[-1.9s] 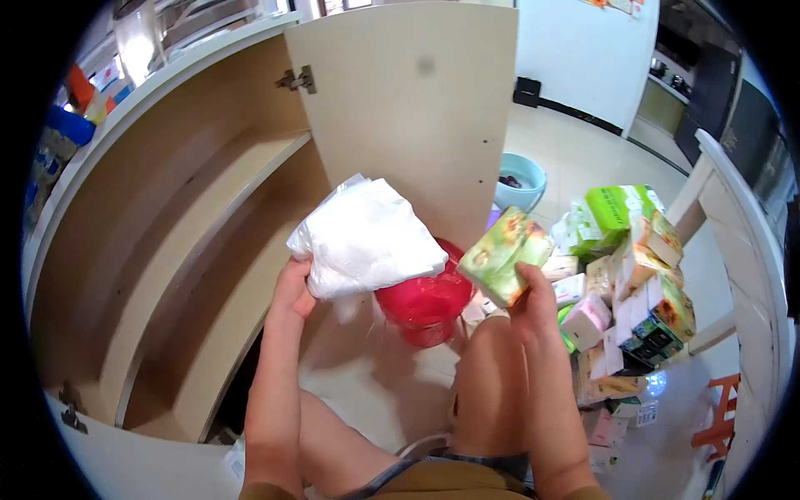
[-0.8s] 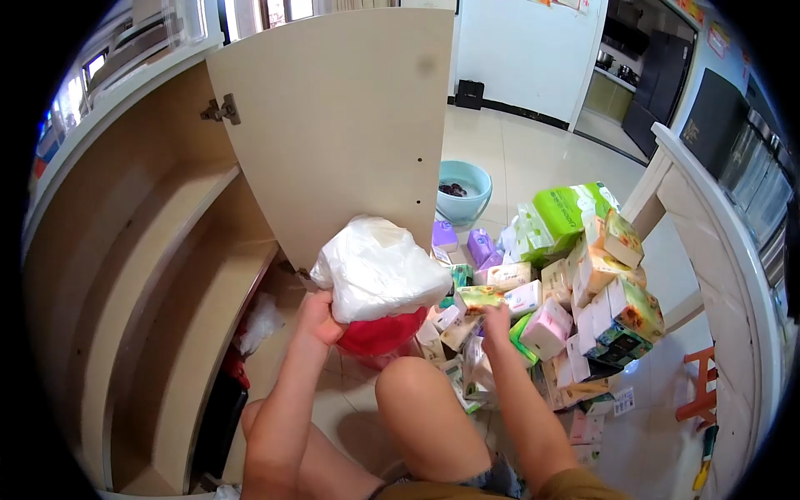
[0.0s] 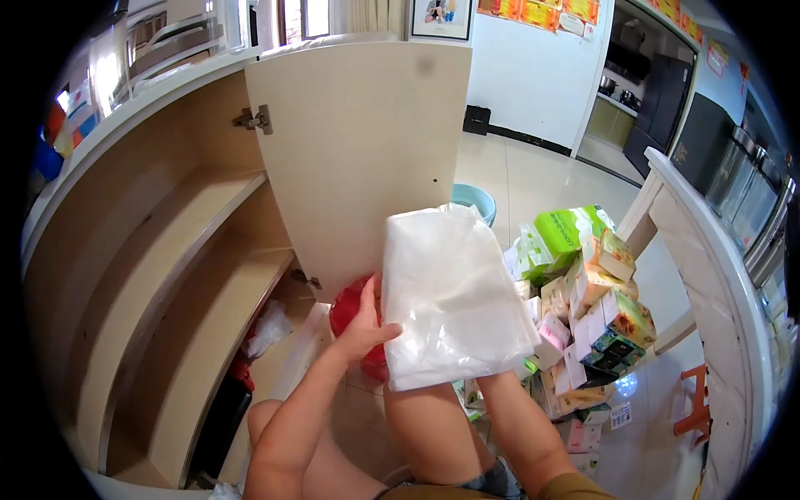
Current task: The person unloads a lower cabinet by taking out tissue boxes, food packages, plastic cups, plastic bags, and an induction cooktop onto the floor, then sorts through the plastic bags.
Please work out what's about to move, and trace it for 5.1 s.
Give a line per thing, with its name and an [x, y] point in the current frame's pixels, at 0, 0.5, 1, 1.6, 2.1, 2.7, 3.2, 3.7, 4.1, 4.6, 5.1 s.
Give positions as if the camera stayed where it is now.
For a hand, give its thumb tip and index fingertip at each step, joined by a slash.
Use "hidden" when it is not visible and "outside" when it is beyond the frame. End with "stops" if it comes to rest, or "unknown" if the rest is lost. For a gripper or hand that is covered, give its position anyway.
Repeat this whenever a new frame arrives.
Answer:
bundle of white plastic bags: [452, 297] [421, 291] [414, 291] [400, 297] [404, 312] [419, 335] [396, 320] [363, 313] [348, 334] [347, 369] [338, 378]
crumpled translucent plastic bag: [269, 329] [269, 329] [269, 329] [269, 329] [269, 329] [269, 329] [269, 329] [269, 329] [269, 329] [269, 329] [285, 331]
left hand: [403, 326]/[387, 274] [376, 298]/[374, 284] [354, 298]/[374, 286] [334, 292]/[356, 282] [357, 311]/[368, 289] [359, 308]/[366, 283] [360, 313]/[358, 286] [331, 300]/[328, 285] [314, 309]/[311, 299] [277, 362]/[270, 352] [277, 354]/[269, 347]
right hand: [481, 289]/[448, 283] [497, 284]/[466, 276] [471, 305]/[465, 268] [446, 308]/[440, 290] [453, 313]/[445, 289] [471, 302]/[485, 315] [472, 278]/[465, 245] [406, 308]/[403, 295] [378, 320]/[374, 312] [365, 356]/[362, 351] [356, 362]/[355, 358]

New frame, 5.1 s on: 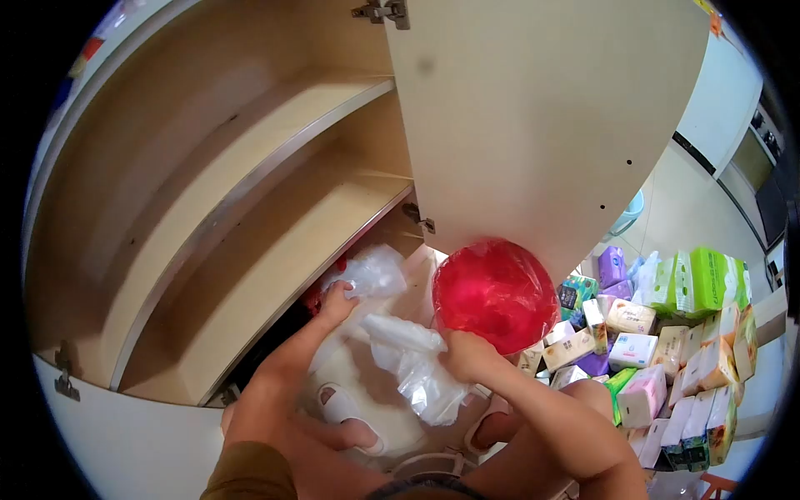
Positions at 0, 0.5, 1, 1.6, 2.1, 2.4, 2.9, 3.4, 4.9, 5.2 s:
bundle of white plastic bags: [416, 361] [418, 355] [394, 305] [403, 301] [419, 313] [421, 312] [419, 330] [423, 310] [487, 265] [485, 262]
crumpled translucent plastic bag: [372, 272] [350, 304] [412, 274] [432, 271] [440, 260] [440, 257] [437, 285] [449, 274] hidden hidden
red plastic bags: [316, 297] [316, 297] [316, 297] [316, 297] [316, 297] [316, 297] [316, 297] [316, 297] [358, 333] [385, 352]
left hand: [355, 296]/[349, 285] [314, 298]/[324, 296] [427, 381]/[425, 376] [430, 389]/[434, 384] [372, 315]/[403, 307] [376, 313]/[399, 309] [383, 336]/[410, 342] [336, 321]/[325, 303] [377, 395]/[374, 384] [381, 377]/[383, 359]
right hand: [446, 351]/[445, 343] [446, 353]/[445, 341] [427, 324]/[414, 317] [429, 325]/[421, 317] [428, 319]/[413, 311] [433, 315]/[410, 316] [431, 336]/[416, 334] [427, 329]/[418, 326] [496, 284]/[489, 270] [492, 278]/[482, 267]

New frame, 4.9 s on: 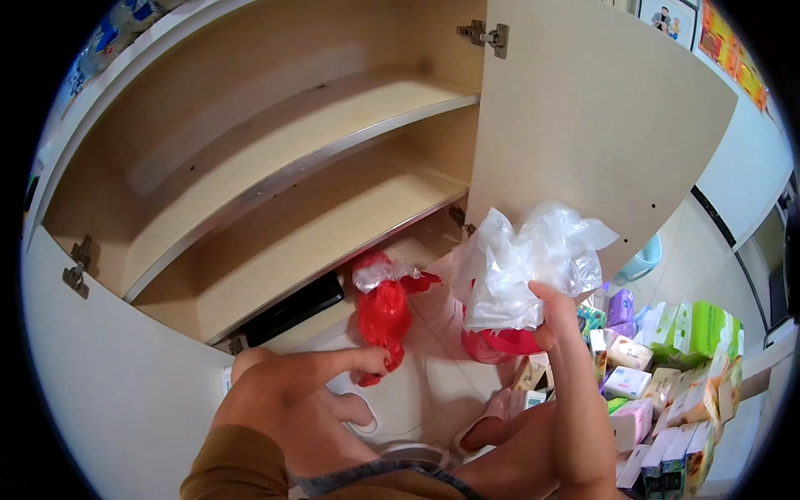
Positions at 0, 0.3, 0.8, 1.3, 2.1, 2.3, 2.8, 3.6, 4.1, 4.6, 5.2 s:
bundle of white plastic bags: [525, 266] [524, 264] [521, 263] [521, 260] [518, 263] [518, 263] [521, 261] [500, 281] [500, 287] [507, 278] [498, 271]
red plastic bags: [384, 312] [407, 334] [425, 333] [444, 391] [443, 384] stops
clear plastic wrapper: hidden hidden hidden hidden hidden hidden [364, 279] [429, 262] [456, 281] [436, 290] [420, 289]
left hand: [388, 373]/[386, 364] [398, 356]/[404, 340] [429, 334]/[411, 302] [430, 404]/[431, 396] [324, 265]/[312, 255] [318, 263]/[309, 255] [351, 291]/[351, 284] [424, 294]/[429, 287] [455, 338]/[469, 319] [302, 264]/[295, 262] [324, 271]/[319, 268]
right hand: [531, 281]/[524, 272] [528, 277]/[520, 269] [526, 272]/[520, 262] [525, 272]/[517, 266] [523, 276]/[516, 270] [523, 276]/[515, 269] [523, 275]/[514, 265] [495, 302]/[493, 289] [488, 306]/[489, 294] [496, 292]/[498, 280] [495, 284]/[492, 278]

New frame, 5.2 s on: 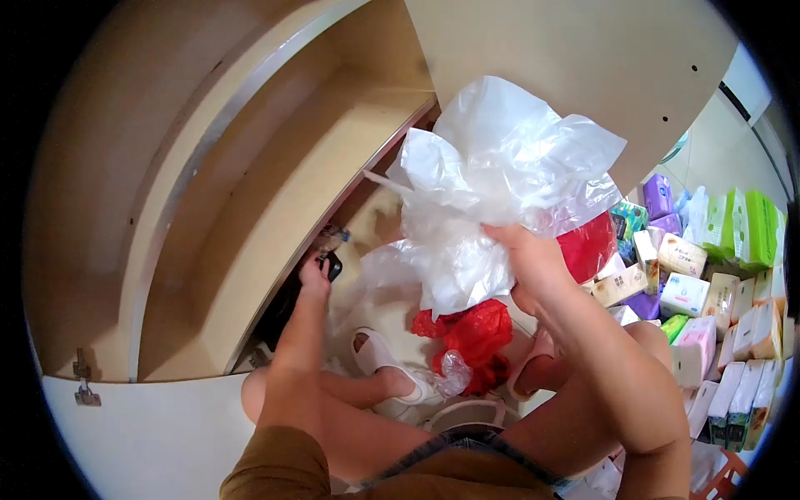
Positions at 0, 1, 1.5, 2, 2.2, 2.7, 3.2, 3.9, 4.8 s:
bundle of white plastic bags: [490, 197] [528, 150] [503, 161] [501, 162] [499, 159] [509, 159] [507, 160] [504, 172] [468, 184]
blue-edged rock sugar packet: [330, 239] [330, 282] hidden hidden hidden hidden hidden hidden hidden
left hand: [315, 248]/[311, 246] [262, 302]/[287, 270] unknown
right hand: [488, 219]/[485, 209] [544, 174]/[522, 155] [518, 179]/[493, 162] [511, 184]/[487, 157] [511, 183]/[488, 160] [518, 183]/[492, 163] [515, 186]/[494, 166] [515, 194]/[494, 179] [508, 159]/[493, 156]

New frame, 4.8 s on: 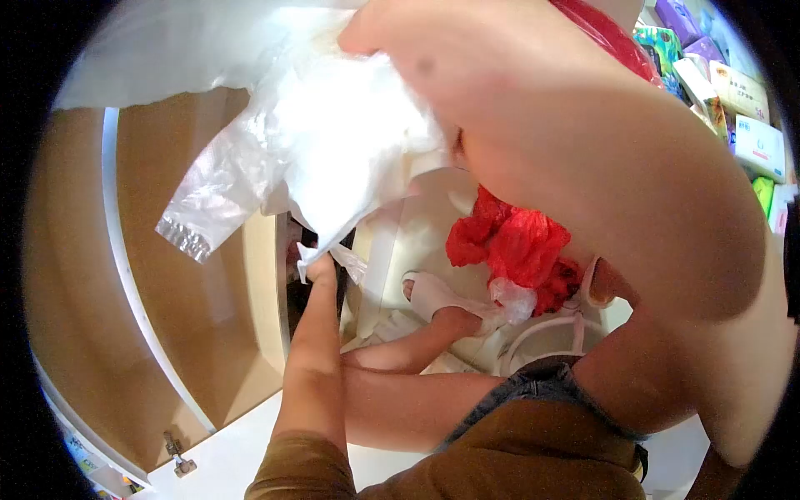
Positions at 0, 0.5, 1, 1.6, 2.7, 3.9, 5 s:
bundle of white plastic bags: [325, 106] [348, 124] [335, 125] [370, 21] [409, 23] hidden hidden
white tissue pack with green flowers: hidden [296, 238] [301, 243] [336, 235] hidden [749, 131] [749, 131]
left hand: [318, 244]/[310, 243] [301, 240]/[293, 241] [306, 252]/[297, 252] [345, 249]/[314, 234] unknown
right hand: [352, 25]/[350, 35] [341, 47]/[340, 59] [323, 71]/[317, 80] [335, 19]/[337, 32] [408, 82]/[393, 64] unknown

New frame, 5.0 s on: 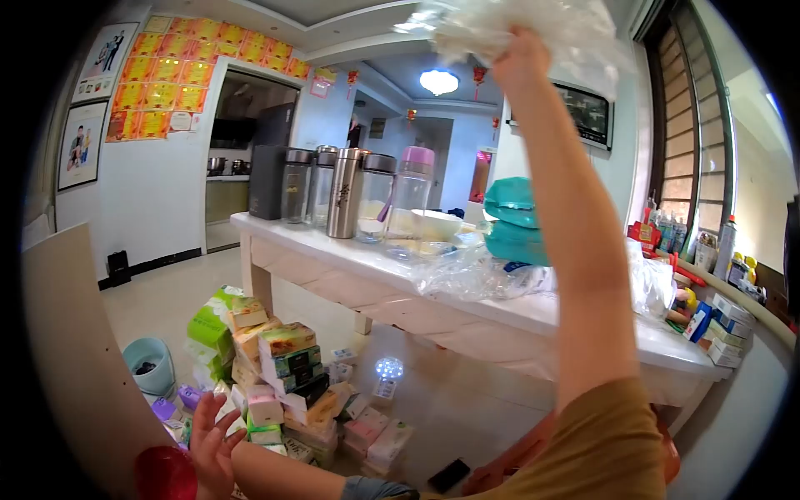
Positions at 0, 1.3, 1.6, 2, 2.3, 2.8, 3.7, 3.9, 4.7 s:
bundle of white plastic bags: [519, 27] [591, 236] hidden hidden hidden hidden hidden hidden hidden
left hand: [214, 429]/[204, 391] [203, 446]/[219, 419] [163, 444]/[176, 421] [132, 447]/[137, 430] outside unknown
right hand: [513, 22]/[512, 20] [562, 119]/[553, 114] [234, 76]/[220, 80] [87, 419]/[83, 423] unknown

